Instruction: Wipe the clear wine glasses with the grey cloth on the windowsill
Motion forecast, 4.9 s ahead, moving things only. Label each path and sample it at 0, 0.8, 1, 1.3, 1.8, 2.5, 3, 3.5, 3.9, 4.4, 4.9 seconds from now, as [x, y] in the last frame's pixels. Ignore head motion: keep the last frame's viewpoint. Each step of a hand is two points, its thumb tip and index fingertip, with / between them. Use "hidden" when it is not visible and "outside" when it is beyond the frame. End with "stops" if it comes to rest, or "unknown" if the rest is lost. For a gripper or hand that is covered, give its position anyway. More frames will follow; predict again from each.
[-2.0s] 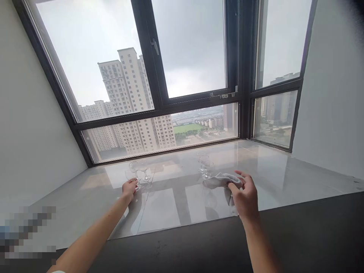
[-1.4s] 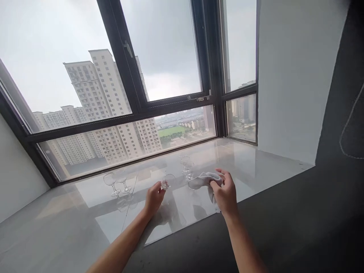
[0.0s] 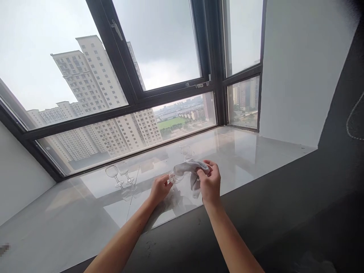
grey cloth: [191, 171] [184, 173] [180, 177] [180, 180] [183, 175] [181, 176] [181, 182] [205, 165] [217, 163] [215, 166] [204, 168]
clear wine glass: [175, 175] [176, 177] [175, 178] [176, 180] [177, 177] [174, 177] [156, 174] [167, 167] [178, 156] stops
left hand: [172, 181]/[173, 183] [172, 181]/[171, 185] [172, 182]/[172, 186] [172, 183]/[172, 188] [173, 182]/[172, 187] [174, 182]/[172, 186] [164, 175]/[165, 174] [176, 172]/[175, 175] [184, 162]/[181, 164] [165, 168]/[161, 163] [132, 173]/[128, 176]
right hand: [198, 167]/[204, 162] [193, 177]/[187, 164] [188, 182]/[180, 167] [188, 183]/[180, 168] [192, 177]/[187, 163] [186, 177]/[185, 165] [185, 182]/[185, 169] [210, 166]/[215, 157] [222, 164]/[230, 157] [219, 166]/[227, 158] [208, 168]/[215, 160]

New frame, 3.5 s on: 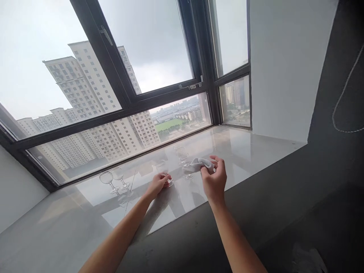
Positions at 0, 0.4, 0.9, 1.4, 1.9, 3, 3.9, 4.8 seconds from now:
grey cloth: [199, 165] [211, 164] [209, 166] [198, 169] [196, 170] [171, 189] [185, 174] [215, 164]
clear wine glass: [162, 170] [174, 158] stops
clear wine glass: [121, 180] [121, 180] [121, 180] [118, 177] [143, 170] [167, 189] [150, 177] [170, 171]
left hand: [172, 175]/[171, 178] [180, 164]/[177, 166] [161, 171]/[157, 166] [128, 178]/[124, 182] [147, 175]/[147, 177] [165, 191]/[165, 195] [157, 177]/[161, 180] [178, 178]/[175, 184]
right hand: [203, 167]/[209, 157] [216, 163]/[223, 156] [213, 166]/[220, 158] [202, 169]/[208, 160] [200, 170]/[205, 161] [179, 190]/[170, 176] [186, 177]/[188, 168] [222, 162]/[232, 157]

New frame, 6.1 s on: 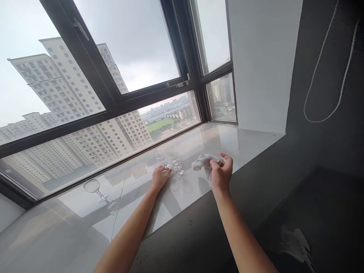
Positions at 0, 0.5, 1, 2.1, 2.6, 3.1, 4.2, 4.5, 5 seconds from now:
grey cloth: [206, 162] [204, 164] [200, 167] [189, 171] [174, 174] [172, 180] [175, 174] [177, 169] [172, 181]
large clear wine glass: [94, 189] [94, 189] [93, 190] [172, 177] [171, 177] [170, 180] [171, 176] [170, 174] [144, 173]
left hand: [170, 169]/[170, 171] [145, 178]/[145, 177] [103, 188]/[95, 190] [169, 183]/[169, 179] [169, 183]/[169, 183] [169, 184]/[169, 182] [169, 184]/[167, 187] [172, 183]/[168, 184] [156, 173]/[157, 173]
right hand: [212, 159]/[220, 153] [209, 161]/[218, 155] [203, 163]/[212, 156] [195, 162]/[199, 156] [181, 176]/[174, 163] [179, 183]/[169, 168] [179, 171]/[177, 163] [183, 167]/[185, 160] [177, 182]/[174, 172]

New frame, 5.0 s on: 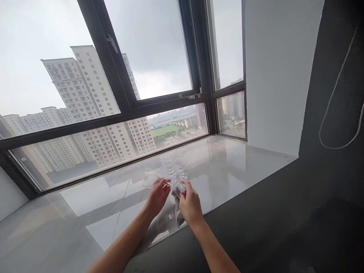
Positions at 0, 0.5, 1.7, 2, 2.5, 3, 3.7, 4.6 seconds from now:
grey cloth: [178, 190] [196, 182] [197, 186] stops
large clear wine glass: [155, 179] [163, 179] [168, 179] [167, 181] [117, 188] [104, 187] stops
left hand: [164, 180]/[164, 181] [172, 183]/[172, 184] [176, 187]/[174, 182] [173, 187]/[171, 187] [125, 189]/[123, 189] [114, 195]/[104, 195] [178, 181]/[169, 182] [176, 175]/[171, 173]
right hand: [183, 193]/[181, 181] [200, 180]/[202, 171] [202, 186]/[202, 175] stops

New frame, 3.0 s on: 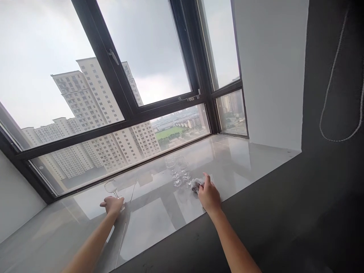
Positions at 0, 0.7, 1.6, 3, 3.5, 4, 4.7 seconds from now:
clear wine glass: [170, 165] [170, 165] [170, 168] [133, 192] [133, 192] [133, 192] [129, 192]
clear wine glass: [175, 177] [174, 174] [173, 174] [116, 202] [108, 206] [94, 213] [94, 213]
left hand: [122, 197]/[113, 197] [181, 181]/[173, 183] [179, 176]/[174, 174] [130, 206]/[127, 202] unknown

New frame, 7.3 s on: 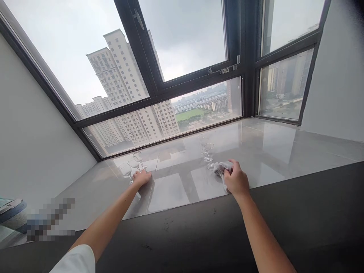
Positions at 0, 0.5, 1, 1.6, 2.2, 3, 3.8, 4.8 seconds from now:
clear wine glass: [209, 160] [209, 160] [209, 160] [209, 160] [209, 157] [206, 155] [187, 155] [150, 161]
clear wine glass: [207, 154] [207, 154] [207, 154] [207, 154] [207, 154] [205, 149] [190, 151] [154, 157]
left hand: [150, 173]/[143, 172] [153, 174]/[147, 171] [202, 170]/[207, 167] [210, 168]/[212, 167] [218, 168]/[216, 162] [217, 166]/[213, 161] [197, 166]/[195, 166] [163, 169]/[159, 168]
right hand: [227, 169]/[228, 160] [227, 169]/[228, 160] [228, 169]/[229, 159] [230, 168]/[230, 159] [234, 168]/[238, 157] [234, 168]/[236, 158] stops

